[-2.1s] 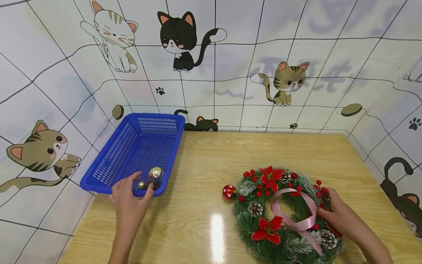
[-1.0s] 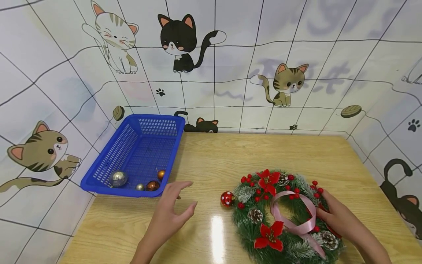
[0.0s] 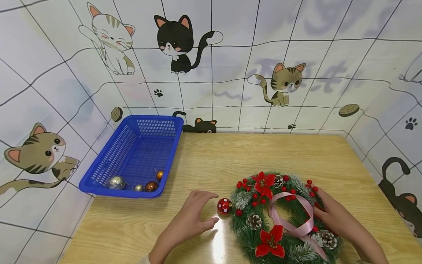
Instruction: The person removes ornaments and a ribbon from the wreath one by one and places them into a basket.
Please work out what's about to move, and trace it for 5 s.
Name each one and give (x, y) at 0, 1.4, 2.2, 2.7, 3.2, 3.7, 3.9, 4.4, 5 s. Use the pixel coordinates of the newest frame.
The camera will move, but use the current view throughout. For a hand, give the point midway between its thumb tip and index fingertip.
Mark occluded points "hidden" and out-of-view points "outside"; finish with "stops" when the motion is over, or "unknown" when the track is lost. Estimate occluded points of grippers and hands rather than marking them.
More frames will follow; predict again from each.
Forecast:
red polka-dot ball ornament: (224, 206) (224, 211) (218, 202) (201, 191) (176, 183) (163, 179) (160, 179) (154, 179) (146, 180)
left hand: (221, 209) (226, 214) (219, 205) (204, 193) (179, 184) (166, 181) (163, 181) (156, 180) (149, 181)

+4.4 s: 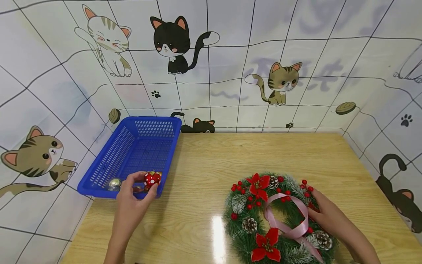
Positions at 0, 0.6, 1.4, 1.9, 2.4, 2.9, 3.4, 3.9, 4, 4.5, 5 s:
red polka-dot ball ornament: (152, 180) (144, 181) (136, 182) (137, 185) (169, 139) stops
left hand: (154, 181) (147, 182) (139, 183) (136, 181) (159, 185) (208, 199) (250, 222) (266, 228) (270, 230) (278, 232) (286, 240)
right hand: (308, 196) (308, 196) (308, 196) (307, 198) (306, 199) (307, 200) (305, 199) (304, 200) (304, 200) stops

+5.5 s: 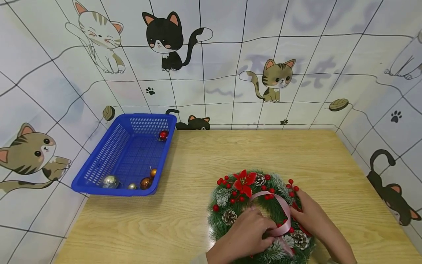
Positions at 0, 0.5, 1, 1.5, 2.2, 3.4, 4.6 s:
pink satin ribbon: (275, 219) (274, 219) (255, 207) (230, 197) (209, 182) (145, 155) (124, 167)
left hand: (278, 239) (275, 231) (258, 213) (232, 190) (200, 173) (142, 147) (123, 158)

